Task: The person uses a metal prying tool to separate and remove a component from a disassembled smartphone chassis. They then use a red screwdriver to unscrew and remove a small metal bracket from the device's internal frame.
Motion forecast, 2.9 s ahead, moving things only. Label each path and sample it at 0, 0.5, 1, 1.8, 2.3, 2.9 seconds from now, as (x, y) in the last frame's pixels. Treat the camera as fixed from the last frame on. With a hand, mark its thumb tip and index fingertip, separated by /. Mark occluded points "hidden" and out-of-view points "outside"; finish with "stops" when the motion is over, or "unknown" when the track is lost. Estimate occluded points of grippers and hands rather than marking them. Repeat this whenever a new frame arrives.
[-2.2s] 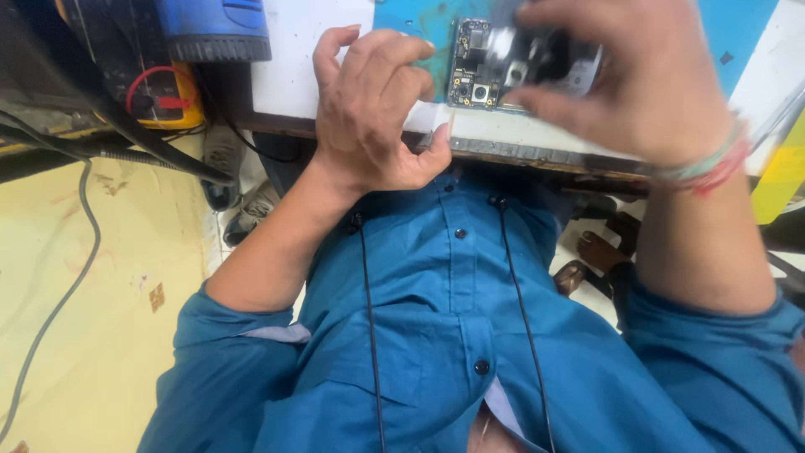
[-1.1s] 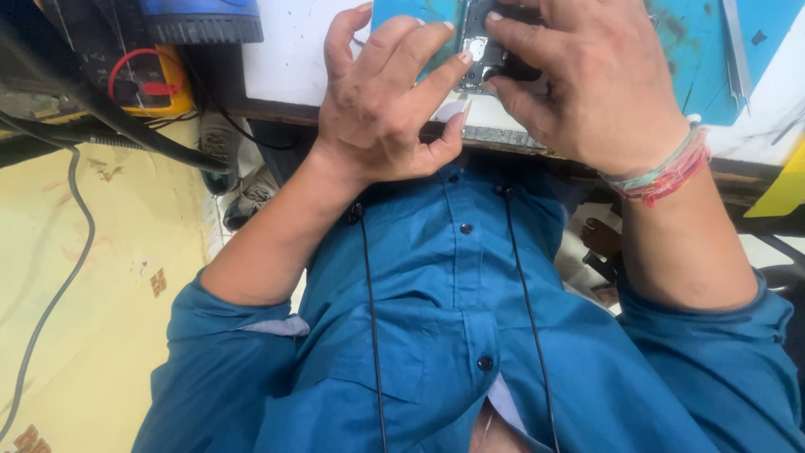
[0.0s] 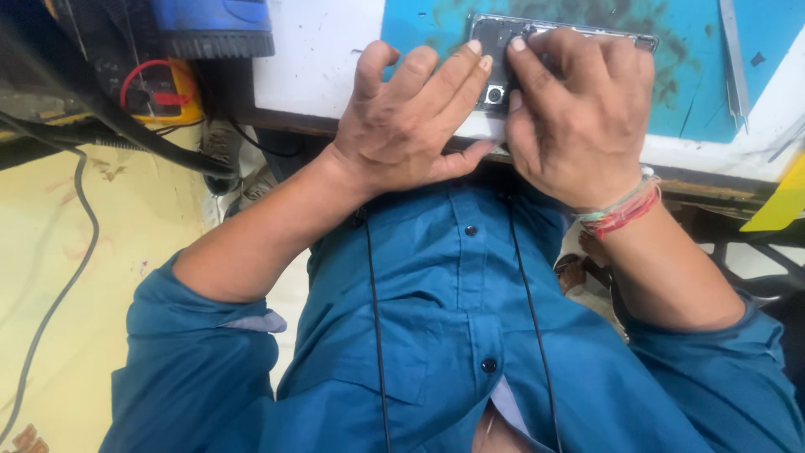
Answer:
left hand: (467, 143)/(472, 61) (464, 145)/(472, 49) (459, 145)/(477, 48) (466, 171)/(483, 64) stops
right hand: (528, 99)/(521, 51) (532, 94)/(517, 58) (517, 109)/(527, 58) (505, 128)/(522, 96) (511, 129)/(528, 94) outside

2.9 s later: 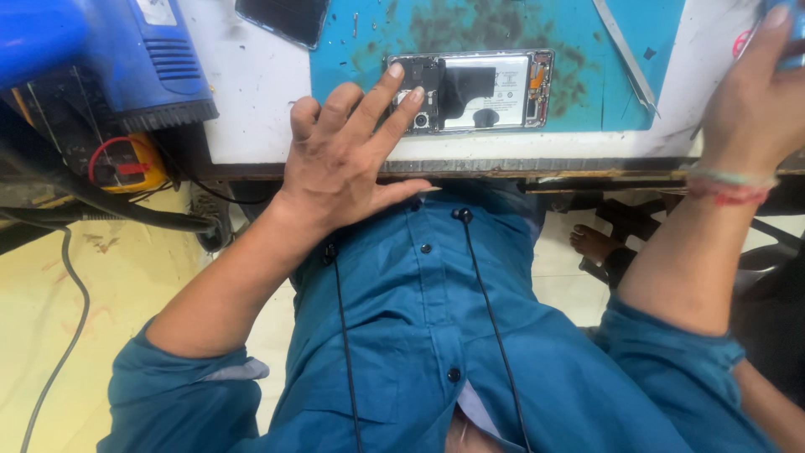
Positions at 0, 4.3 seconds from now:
left hand: (421, 187)/(411, 95) (426, 171)/(412, 96)

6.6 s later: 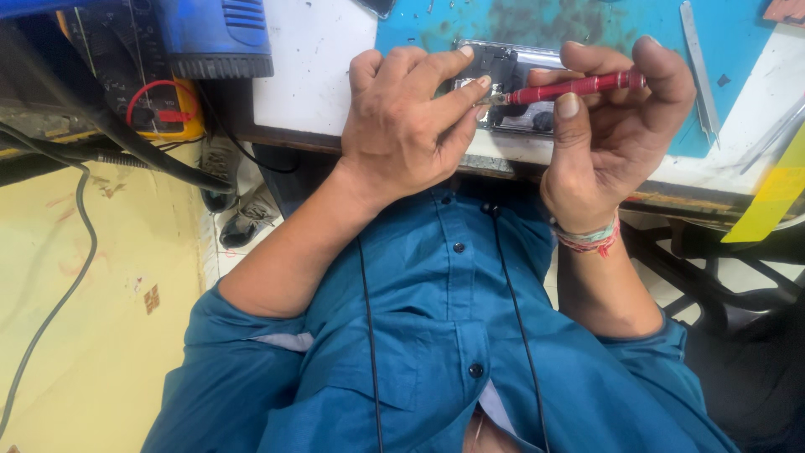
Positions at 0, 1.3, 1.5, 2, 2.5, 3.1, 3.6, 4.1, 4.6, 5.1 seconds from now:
red precision screwdriver: (572, 86) (550, 32) (545, 31) (517, 32) (508, 31) outside outside (569, 35) (592, 18) (583, 34)
left hand: (474, 112)/(485, 81) (505, 142)/(478, 75) (505, 139)/(478, 75) (501, 133)/(479, 71) (496, 139)/(478, 73) (480, 141)/(487, 78) (481, 124)/(484, 68) (474, 51)/(471, 17) (471, 50)/outside (474, 46)/(478, 29)
right hand: (561, 99)/(635, 57) (553, 31)/outside (547, 32)/outside (549, 29)/(591, 12) (527, 34)/(542, 21) outside outside (571, 37)/(628, 2) (596, 25)/outside (581, 38)/outside

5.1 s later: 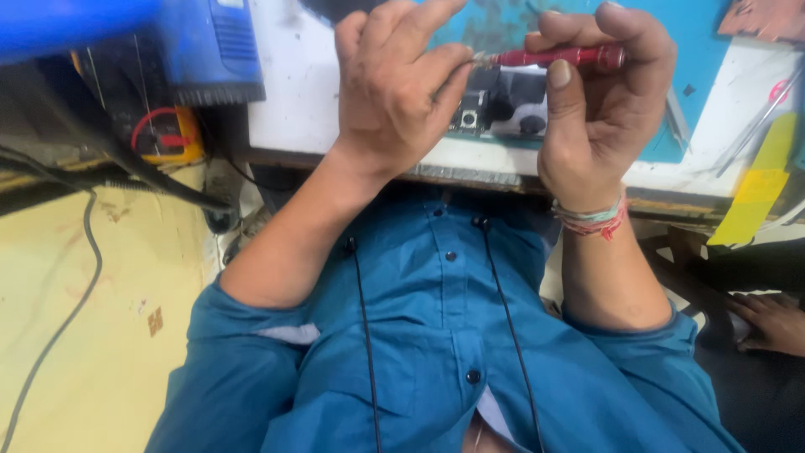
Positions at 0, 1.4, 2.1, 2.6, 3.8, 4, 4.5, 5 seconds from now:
red precision screwdriver: (553, 58) hidden hidden hidden (530, 72) (527, 80) (512, 105) (523, 121)
left hand: (458, 70)/(461, 56) (467, 161)/(455, 120) (464, 158)/(452, 122) (470, 158)/(454, 121) (449, 113)/(442, 103) (442, 115)/(438, 108) (450, 126)/(443, 104) (463, 149)/(455, 92)
right hand: (553, 61)/(603, 21) (481, 141)/(496, 131) (480, 138)/(518, 141) (474, 131)/(524, 131) (548, 64)/(589, 27) (539, 78)/(586, 42) (517, 112)/(562, 65) (536, 125)/(558, 90)

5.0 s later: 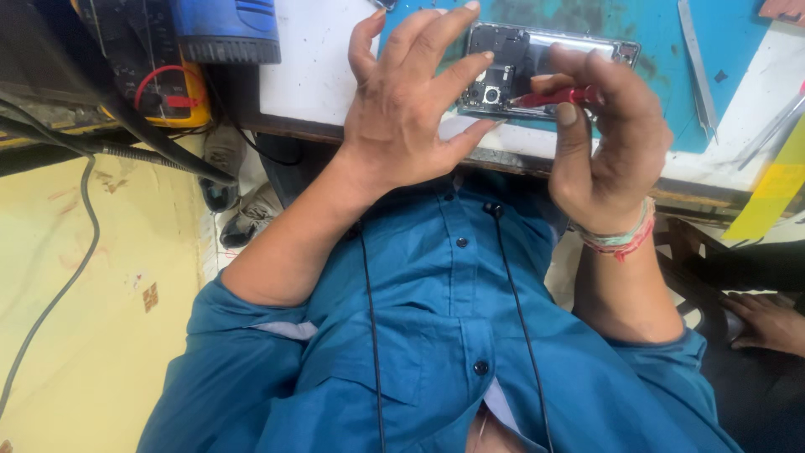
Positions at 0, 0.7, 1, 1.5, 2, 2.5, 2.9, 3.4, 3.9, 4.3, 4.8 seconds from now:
red precision screwdriver: (553, 97) (535, 100) (524, 104) (535, 92) (615, 91) hidden hidden hidden hidden hidden hidden
left hand: (481, 127)/(478, 64) (477, 123)/(471, 65) (477, 122)/(474, 64) (478, 125)/(472, 66) (483, 126)/(478, 70) (488, 116)/(470, 20) (471, 85)/(455, 22) (468, 79)/(460, 61) (480, 100)/(465, 47) (489, 121)/(457, 1) (489, 120)/(460, 4)
right hand: (566, 102)/(598, 62) (537, 107)/(575, 100) (534, 112)/(577, 103) (561, 78)/(595, 82) (665, 93)/(632, 109) (612, 8)/outside unknown

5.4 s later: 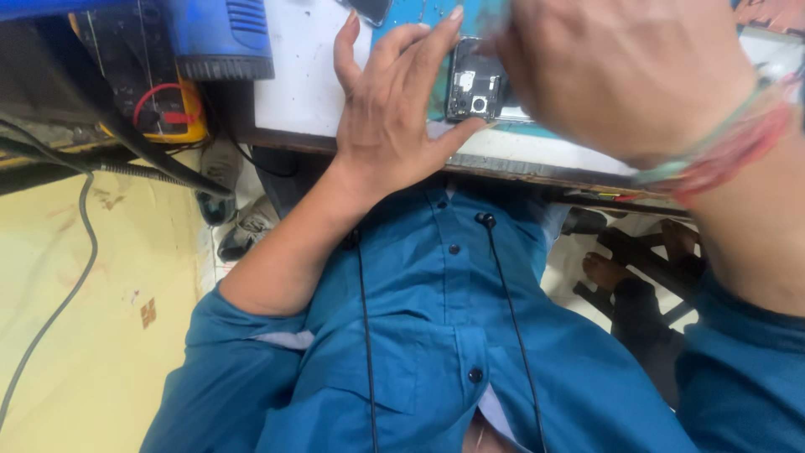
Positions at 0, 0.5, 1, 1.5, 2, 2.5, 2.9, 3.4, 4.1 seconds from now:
red precision screwdriver: hidden hidden hidden (550, 17) (540, 62) (560, 65) (549, 67) (539, 64) hidden
left hand: (480, 123)/(447, 21) (476, 124)/(443, 22) (480, 110)/(443, 20) (467, 98)/(452, 54) (454, 95)/(458, 83) (483, 135)/(464, 54) (481, 134)/(463, 63) (476, 127)/(460, 55) (487, 121)/(457, 14)

